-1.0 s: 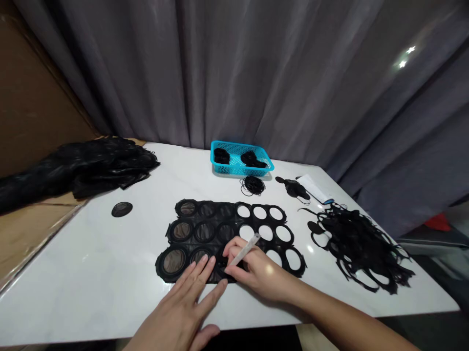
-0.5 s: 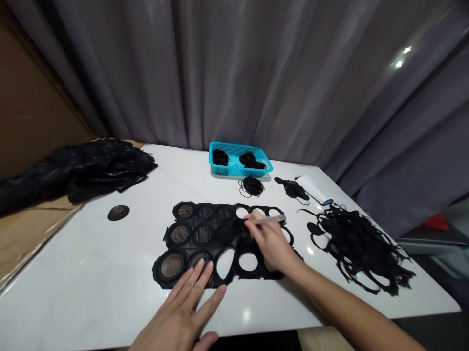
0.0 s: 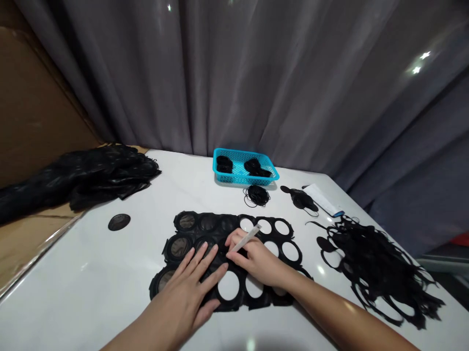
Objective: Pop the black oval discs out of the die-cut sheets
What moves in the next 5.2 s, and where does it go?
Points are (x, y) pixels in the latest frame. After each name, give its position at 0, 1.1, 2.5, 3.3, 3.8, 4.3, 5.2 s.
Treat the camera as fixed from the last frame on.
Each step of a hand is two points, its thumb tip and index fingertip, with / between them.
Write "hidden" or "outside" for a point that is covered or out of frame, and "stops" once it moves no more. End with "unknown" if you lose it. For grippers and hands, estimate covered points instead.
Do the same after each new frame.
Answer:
slim white craft knife: (245, 240) (243, 215) (267, 191) (433, 271) (397, 267) (294, 213) (217, 214)
black die-cut sheet: (229, 257) (235, 259) (235, 255) (237, 250) (241, 251) (232, 256) (231, 262)
black oval disc: (228, 224) (227, 222) (240, 203) hidden hidden hidden hidden
left hand: (214, 293)/(228, 265) (223, 265)/(225, 241) (219, 258)/(228, 235) (247, 225)/(248, 230) (257, 249)/(260, 238) (192, 248)/(197, 220) (197, 260)/(204, 237)
right hand: (228, 253)/(233, 257) (234, 213)/(235, 220) (251, 194)/(253, 201) (374, 249)/(371, 258) (346, 250)/(332, 249) (263, 214)/(266, 218) (203, 227)/(207, 228)

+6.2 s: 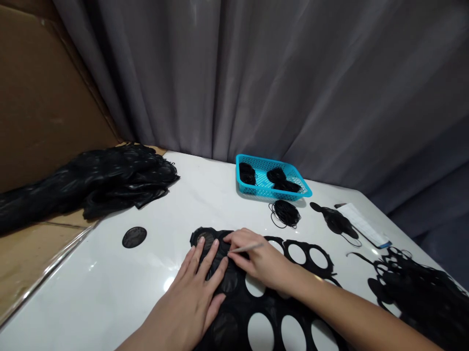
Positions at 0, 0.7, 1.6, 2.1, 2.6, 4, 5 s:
slim white craft knife: (246, 248) (222, 228) (217, 244) (225, 266) (220, 268) (253, 269) (269, 231)
left hand: (220, 290)/(230, 260) (210, 287)/(204, 261) (207, 284)/(204, 265) outside/(202, 314) outside/(202, 319) (220, 350)/(229, 312) (221, 348)/(231, 310)
right hand: (229, 257)/(227, 261) (206, 243)/(205, 246) (210, 233)/(209, 241) (206, 278)/(201, 286) (199, 291)/(202, 296) (232, 290)/(237, 295) (254, 234)/(254, 245)

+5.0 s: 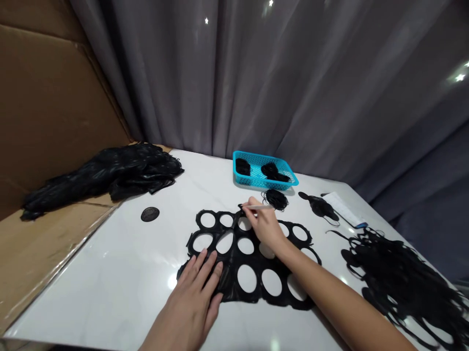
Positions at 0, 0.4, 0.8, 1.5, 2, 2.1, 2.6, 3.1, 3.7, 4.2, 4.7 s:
slim white craft knife: (256, 208) (249, 271) (246, 267) (251, 224) (213, 267) (213, 267) (213, 281) (323, 209) outside (369, 293) (357, 304)
left hand: (218, 289)/(226, 264) (209, 329)/(221, 297) (207, 333)/(220, 302) (206, 335)/(221, 304) (193, 336)/(194, 300) (191, 336)/(195, 300) (189, 335)/(197, 302) (188, 328)/(193, 299) (308, 317)/(331, 303) (301, 314)/(324, 299) (298, 313)/(325, 298)
right hand: (245, 210)/(244, 218) (231, 278)/(232, 286) (226, 287)/(233, 292) (234, 224)/(234, 233) (196, 287)/(198, 290) (195, 289)/(202, 295) (195, 296)/(195, 305) (291, 206)/(298, 215) outside/(467, 284) (339, 291)/(349, 300) (331, 299)/(332, 303)

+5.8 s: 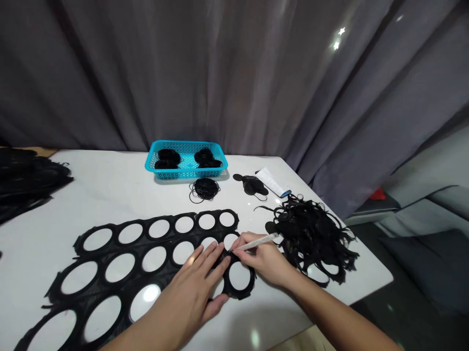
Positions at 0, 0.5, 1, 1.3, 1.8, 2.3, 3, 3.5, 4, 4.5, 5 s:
slim white craft knife: (256, 243) (252, 271) (246, 211) (245, 214) (241, 227) (229, 209) (223, 221) (220, 240) (230, 189) (202, 221) (198, 248)
left hand: (225, 290)/(232, 258) (222, 292)/(232, 260) (223, 262)/(228, 237) (222, 264)/(228, 239) (222, 265)/(228, 239) (206, 273)/(208, 245) (206, 275)/(208, 247) (205, 275)/(208, 246) (186, 282)/(193, 249) (181, 283)/(186, 254) (181, 285)/(187, 253)
right hand: (236, 250)/(235, 255) (239, 255)/(233, 251) (230, 216)/(233, 223) (230, 222)/(229, 226) (235, 217)/(234, 221) (213, 219)/(219, 224) (207, 230)/(207, 234) (208, 230)/(206, 233) (214, 198)/(221, 203) (182, 235)/(187, 238) (189, 236)/(184, 239)

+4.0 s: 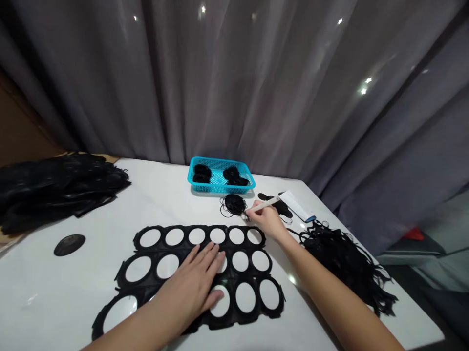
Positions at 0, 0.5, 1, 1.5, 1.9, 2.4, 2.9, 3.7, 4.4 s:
slim white craft knife: (264, 205) (238, 231) (232, 257) (247, 190) (223, 226) (212, 236) (211, 236) (192, 235) (188, 246)
left hand: (221, 287)/(229, 256) (216, 287)/(221, 260) (215, 288)/(222, 259) (209, 294)/(218, 263) (192, 293)/(200, 263) (191, 297)/(200, 263) (191, 295)/(199, 263) (169, 287)/(173, 258) (169, 287)/(174, 259)
right hand: (248, 211)/(254, 217) (220, 241)/(224, 245) (224, 244)/(219, 245) (245, 198)/(244, 202) (206, 234)/(210, 238) (196, 245)/(196, 249) (207, 229)/(205, 234) (174, 247)/(176, 252) (182, 236)/(179, 242)

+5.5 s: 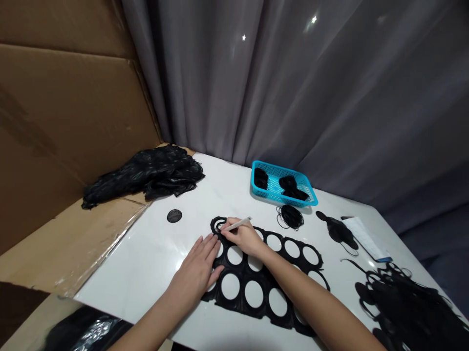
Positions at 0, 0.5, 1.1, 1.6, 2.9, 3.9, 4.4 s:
slim white craft knife: (236, 224) (239, 225) (241, 214) (239, 237) (256, 244) (278, 216) (256, 254)
left hand: (221, 264)/(223, 244) (223, 262)/(224, 244) (221, 261)/(224, 244) (213, 281)/(216, 262) (223, 289)/(230, 265) (230, 292)/(236, 269) (232, 288)/(236, 267)
right hand: (224, 231)/(224, 234) (224, 231)/(225, 234) (238, 209)/(238, 215) (224, 244)/(225, 248) (242, 249)/(244, 256) (267, 218)/(267, 223) (240, 261)/(245, 266)

